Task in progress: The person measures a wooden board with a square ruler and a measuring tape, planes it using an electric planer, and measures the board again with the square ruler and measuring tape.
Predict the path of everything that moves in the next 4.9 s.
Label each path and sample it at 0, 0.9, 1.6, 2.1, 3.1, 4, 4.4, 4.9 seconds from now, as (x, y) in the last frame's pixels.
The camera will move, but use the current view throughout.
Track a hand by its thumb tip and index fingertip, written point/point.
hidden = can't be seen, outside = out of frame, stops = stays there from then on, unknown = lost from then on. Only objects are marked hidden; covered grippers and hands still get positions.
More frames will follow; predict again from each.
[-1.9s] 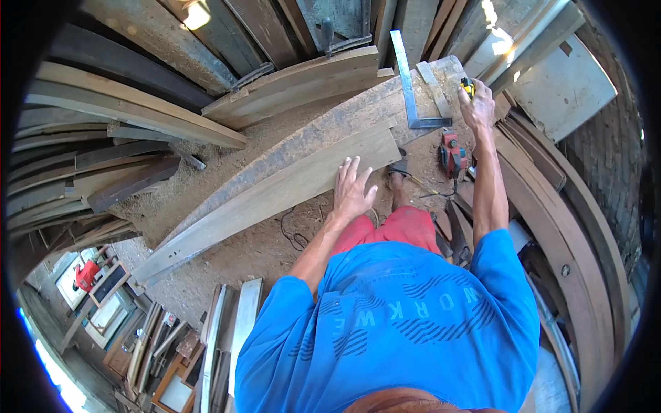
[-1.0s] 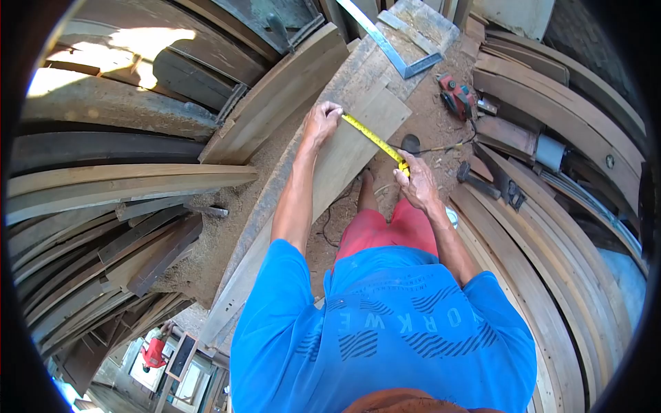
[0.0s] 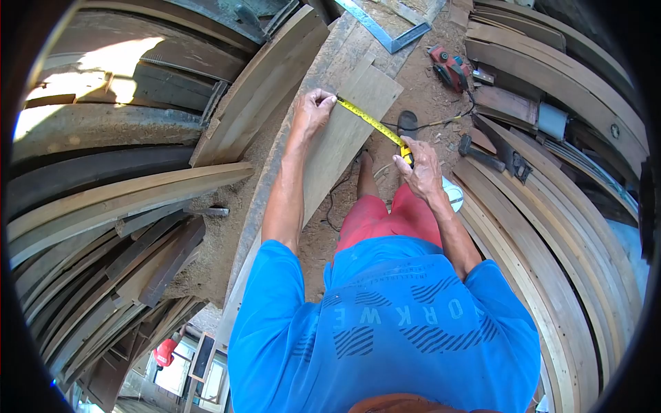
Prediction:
yellow and black measuring tape: (406, 154) (361, 139) (308, 186) (279, 241) (283, 296) (270, 312) (274, 307) (275, 306)
left hand: (335, 101)/(332, 100) (303, 232)/(270, 239) (301, 246)/(269, 242) (258, 304)/(236, 298) (260, 303)/(238, 290) (233, 286)/(234, 280) (239, 282)/(240, 277) (241, 279)/(241, 277)
right hand: (398, 159)/(405, 139) (356, 149)/(354, 131) (304, 196)/(303, 181) (273, 246)/(274, 233) (277, 300)/(282, 288) (265, 313)/(269, 306) (269, 309)/(271, 303) (269, 309)/(272, 303)

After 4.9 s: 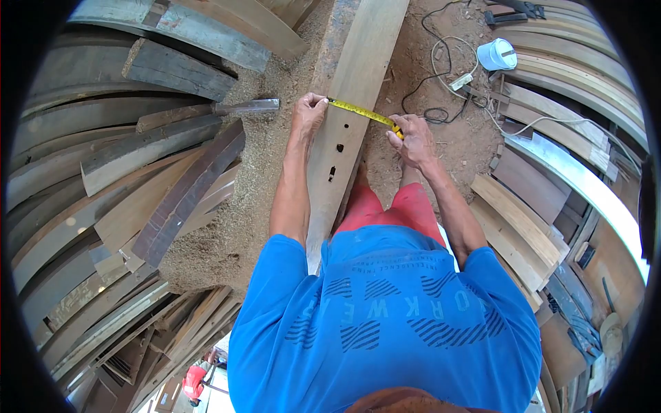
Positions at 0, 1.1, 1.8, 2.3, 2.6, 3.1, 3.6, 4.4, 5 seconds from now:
yellow and black measuring tape: (398, 131) (371, 198) (369, 196) (388, 239) (373, 261) (273, 310) (279, 334) (267, 329) (268, 327)
left hand: (326, 100)/(326, 102) (304, 173)/(305, 170) (304, 170)/(304, 170) (314, 282)/(284, 270) (314, 289)/(286, 275) (308, 319)/(287, 319) (307, 335)/(309, 331) (300, 334)/(302, 332) (298, 332)/(301, 330)
right hand: (391, 134)/(393, 118) (362, 202)/(367, 189) (361, 204)/(365, 187) (380, 243)/(380, 230) (367, 266)/(369, 254) (277, 315)/(273, 307) (280, 336)/(279, 332) (267, 332)/(270, 333) (267, 331)/(270, 332)

